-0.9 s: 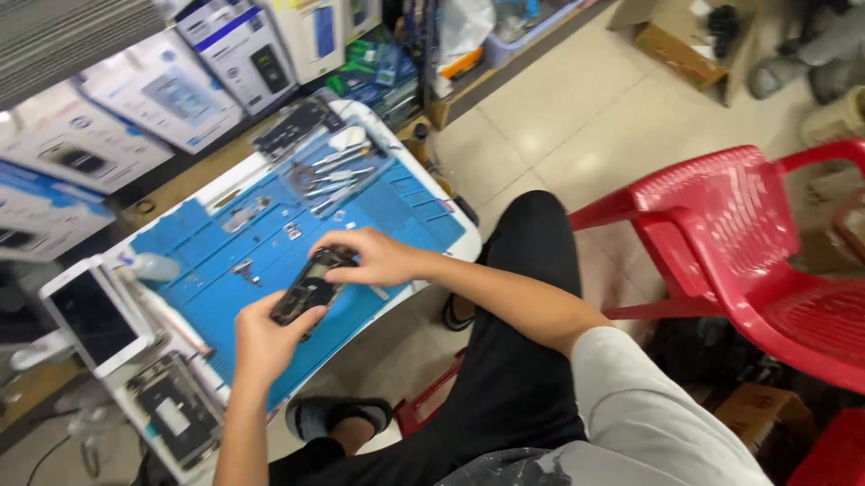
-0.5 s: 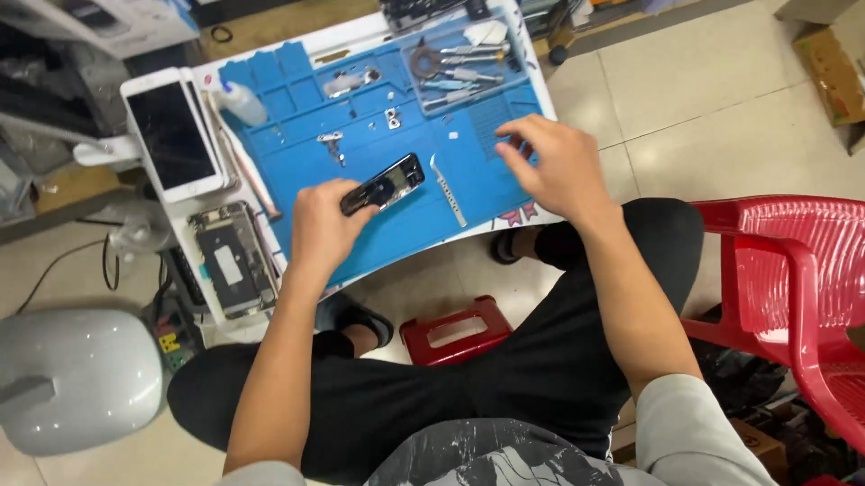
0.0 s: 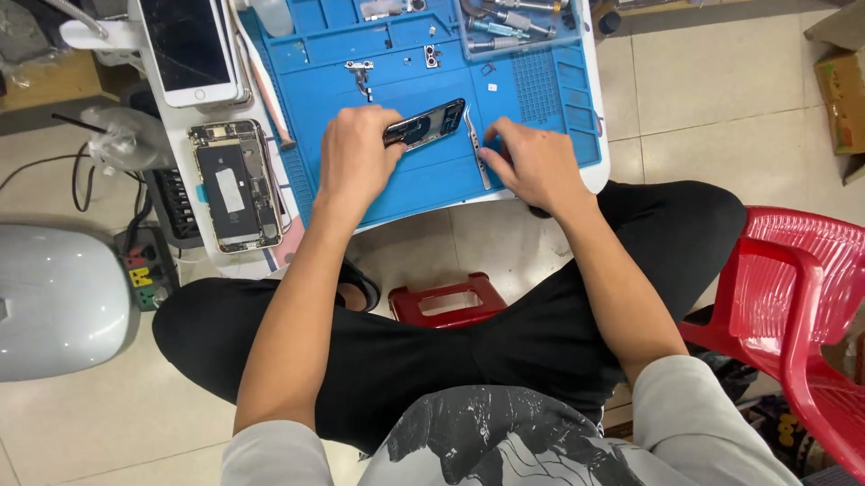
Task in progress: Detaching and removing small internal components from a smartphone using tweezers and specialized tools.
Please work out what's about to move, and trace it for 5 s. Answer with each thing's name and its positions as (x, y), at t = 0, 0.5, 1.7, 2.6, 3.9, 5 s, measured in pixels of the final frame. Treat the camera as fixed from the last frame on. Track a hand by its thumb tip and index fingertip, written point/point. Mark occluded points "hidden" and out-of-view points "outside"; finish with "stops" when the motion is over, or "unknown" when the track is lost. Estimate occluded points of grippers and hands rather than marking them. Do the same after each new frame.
opened black smartphone: (423, 126) (430, 124) (427, 122) (433, 116) stops
curved metal tweezers: (477, 151) (490, 138) (536, 136) (477, 148) (471, 152) (587, 111)
left hand: (393, 145)/(402, 138) (410, 144)/(403, 122) (416, 135)/(407, 112) (425, 128)/(407, 123) stops
right hand: (487, 150)/(490, 139) (494, 159)/(488, 158) (515, 139)/(514, 132) (457, 139)/(448, 134) (450, 142)/(441, 136) (564, 101)/(565, 91)

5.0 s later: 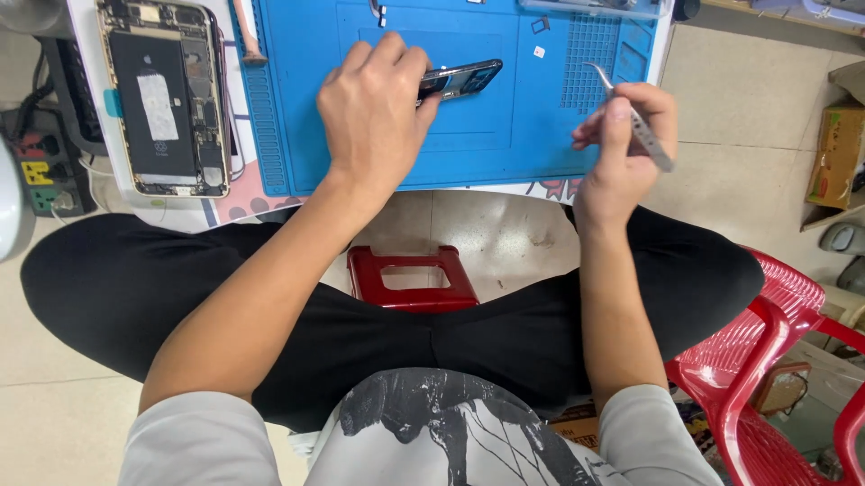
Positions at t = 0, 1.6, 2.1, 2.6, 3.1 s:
curved metal tweezers: (635, 121) (677, 48) (684, 3) hidden hidden
left hand: (433, 94)/(411, 84) (436, 97)/(424, 73) (432, 97)/(426, 80) (426, 98)/(428, 78) (425, 108)/(429, 96)
right hand: (616, 105)/(616, 90) (664, 46)/(664, 38) (668, 5)/outside unknown

